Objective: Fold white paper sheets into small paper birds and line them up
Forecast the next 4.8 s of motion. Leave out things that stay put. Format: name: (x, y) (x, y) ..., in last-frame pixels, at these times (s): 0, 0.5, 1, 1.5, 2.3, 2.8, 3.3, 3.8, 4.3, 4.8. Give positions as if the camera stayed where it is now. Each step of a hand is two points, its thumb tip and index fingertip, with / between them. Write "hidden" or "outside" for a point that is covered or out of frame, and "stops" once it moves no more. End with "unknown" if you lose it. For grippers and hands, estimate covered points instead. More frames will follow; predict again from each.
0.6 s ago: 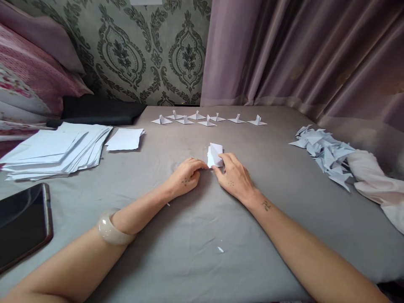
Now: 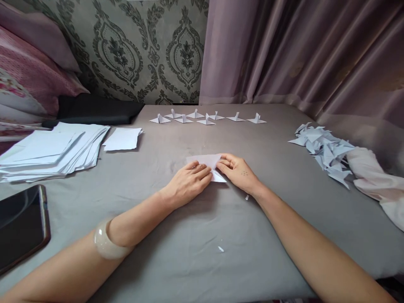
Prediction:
partly folded white paper bird: (209, 167) (206, 169) (202, 164) (202, 161) (202, 159) (202, 160) (202, 160) (200, 160) (201, 160) (216, 159)
left hand: (208, 178)/(211, 178) (207, 182)/(205, 183) (201, 181)/(202, 184) (205, 171)/(202, 176) (205, 167)/(201, 171) (205, 168)/(200, 171) (205, 168)/(201, 171) (194, 165)/(198, 161) (194, 165)/(199, 160) (202, 165)/(206, 159)
right hand: (217, 163)/(214, 156) (222, 182)/(219, 186) (220, 183)/(219, 184) (218, 174)/(218, 178) (219, 172)/(220, 179) (219, 172)/(224, 173) (225, 170)/(220, 169) (215, 180)/(208, 180) (213, 182)/(210, 179) (219, 172)/(219, 165)

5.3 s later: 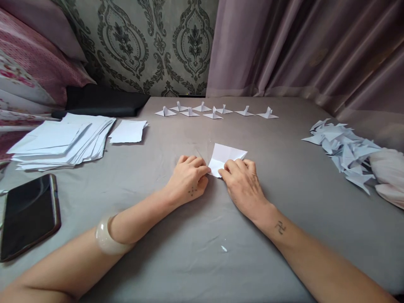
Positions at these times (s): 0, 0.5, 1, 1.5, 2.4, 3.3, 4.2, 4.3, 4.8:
left hand: (202, 174)/(210, 174) (210, 175)/(208, 178) (207, 170)/(206, 175) (208, 170)/(205, 173) (206, 175)/(219, 176) (208, 178)/(222, 174) (210, 175)/(212, 175) (208, 173)/(212, 174) (198, 169)/(207, 170)
right hand: (226, 173)/(221, 177) (224, 173)/(222, 177) (222, 166)/(223, 171) (222, 163)/(225, 171) (225, 167)/(224, 172) (233, 175)/(224, 173) (227, 182)/(222, 179) (226, 182)/(220, 176) (220, 186)/(211, 172)

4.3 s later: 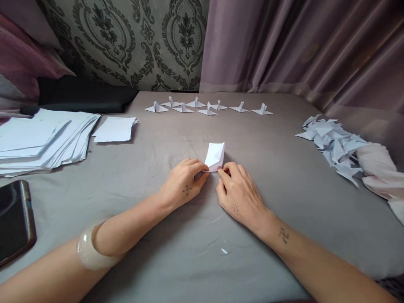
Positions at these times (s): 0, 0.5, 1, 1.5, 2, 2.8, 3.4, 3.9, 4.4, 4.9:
partly folded white paper bird: (215, 157) (213, 156) (213, 157) (220, 156) (219, 158) (204, 160) stops
left hand: (205, 173)/(209, 173) (194, 169)/(203, 169) (193, 167)/(202, 168) (198, 168)/(211, 163) (200, 166)/(212, 162) (206, 173)/(205, 177) (210, 172)/(206, 177) (202, 175)/(206, 178) (209, 165)/(207, 172) (207, 165)/(205, 170)
right hand: (223, 181)/(217, 175) (218, 186)/(208, 171) (216, 186)/(209, 173) (225, 182)/(223, 178) (232, 160)/(238, 154) (226, 179)/(219, 181) (223, 174)/(223, 179) (223, 175)/(222, 178) (224, 171)/(222, 176) (224, 170)/(223, 175)

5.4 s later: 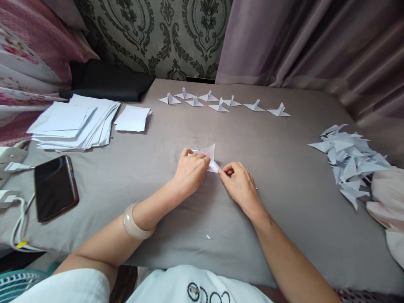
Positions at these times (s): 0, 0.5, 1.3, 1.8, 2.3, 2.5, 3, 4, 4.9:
left hand: (208, 164)/(205, 170) (207, 164)/(204, 171) (199, 164)/(202, 162) (198, 167)/(203, 164) (202, 165)/(204, 169) (197, 167)/(203, 163) (195, 171)/(200, 170) (196, 164)/(198, 165) (196, 163)/(195, 161)
right hand: (221, 171)/(223, 173) (225, 171)/(222, 169) (203, 183)/(204, 167) (207, 182)/(210, 175) (217, 174)/(212, 171) (216, 175)/(212, 172) (212, 175)/(210, 174) (212, 163)/(214, 169) (213, 163)/(213, 164)

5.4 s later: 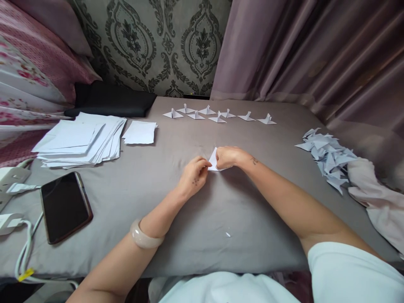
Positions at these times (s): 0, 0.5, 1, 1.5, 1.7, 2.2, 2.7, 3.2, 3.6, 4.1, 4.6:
left hand: (205, 168)/(212, 168) (208, 176)/(217, 174) (209, 176)/(219, 173) (207, 177)/(220, 172) (207, 177)/(219, 172) (210, 166)/(207, 172) (207, 168)/(206, 172) (204, 166)/(203, 171) (200, 160)/(198, 166) (200, 160)/(198, 165) (199, 167)/(205, 164)
right hand: (223, 168)/(219, 166) (233, 154)/(227, 156) (230, 176)/(225, 167) (224, 182)/(220, 170) (222, 182)/(220, 170) (220, 182)/(218, 170) (214, 184)/(214, 171) (211, 185)/(210, 171) (206, 184)/(206, 171) (216, 180)/(215, 173) (211, 172)/(217, 156)

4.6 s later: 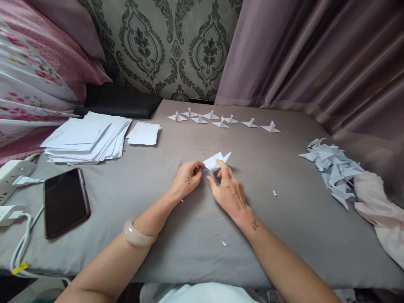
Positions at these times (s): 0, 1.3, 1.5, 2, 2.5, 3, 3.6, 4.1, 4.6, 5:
partly folded white paper bird: (215, 162) (206, 166) (207, 168) (207, 167) stops
left hand: (199, 171)/(205, 168) (214, 180)/(214, 181) (213, 182)/(210, 186) (209, 180)/(209, 183) (210, 176)/(209, 181) stops
right hand: (211, 177)/(218, 161) (225, 183)/(218, 181) (225, 184)/(218, 182) (223, 180)/(220, 182) (222, 178)/(221, 181) (230, 178)/(227, 179) (230, 180)/(224, 178) (227, 185)/(216, 179) (227, 189)/(216, 177) (227, 188)/(219, 180)

